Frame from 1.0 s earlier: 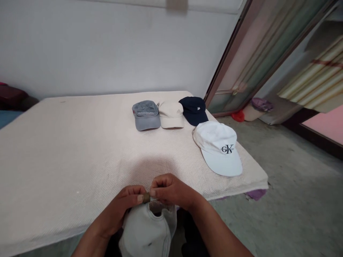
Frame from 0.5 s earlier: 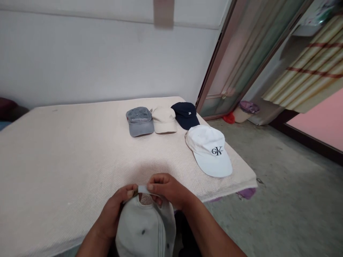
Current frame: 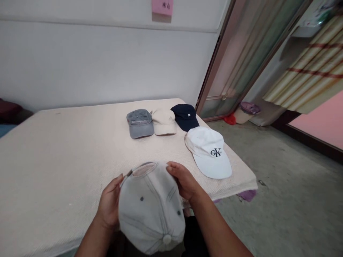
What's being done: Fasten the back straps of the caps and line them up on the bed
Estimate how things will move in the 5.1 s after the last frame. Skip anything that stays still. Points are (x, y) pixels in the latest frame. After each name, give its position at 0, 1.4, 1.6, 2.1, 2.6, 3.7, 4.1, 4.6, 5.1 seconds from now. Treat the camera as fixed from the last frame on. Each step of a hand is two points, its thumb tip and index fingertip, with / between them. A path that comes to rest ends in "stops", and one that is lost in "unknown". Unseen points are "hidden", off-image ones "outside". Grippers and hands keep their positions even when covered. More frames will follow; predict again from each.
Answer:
pale blue cap with polo logo: (152, 207) (181, 155) (181, 156) (168, 169) (153, 187) (173, 183) (168, 185) (154, 188) hidden
left hand: (128, 177)/(135, 174) (151, 151)/(151, 147) (151, 151)/(152, 149) (143, 176)/(140, 172) (121, 226)/(122, 220) (104, 214)/(110, 208) (106, 209)/(112, 206) (74, 233)/(83, 228) (72, 238)/(79, 214)
right hand: (167, 169)/(170, 172) (185, 158)/(184, 151) (182, 170)/(183, 157) (179, 173)/(182, 162) (188, 181)/(186, 173) (175, 192)/(183, 177) (177, 193)/(183, 178) (177, 193)/(182, 179) (156, 211)/(162, 187)

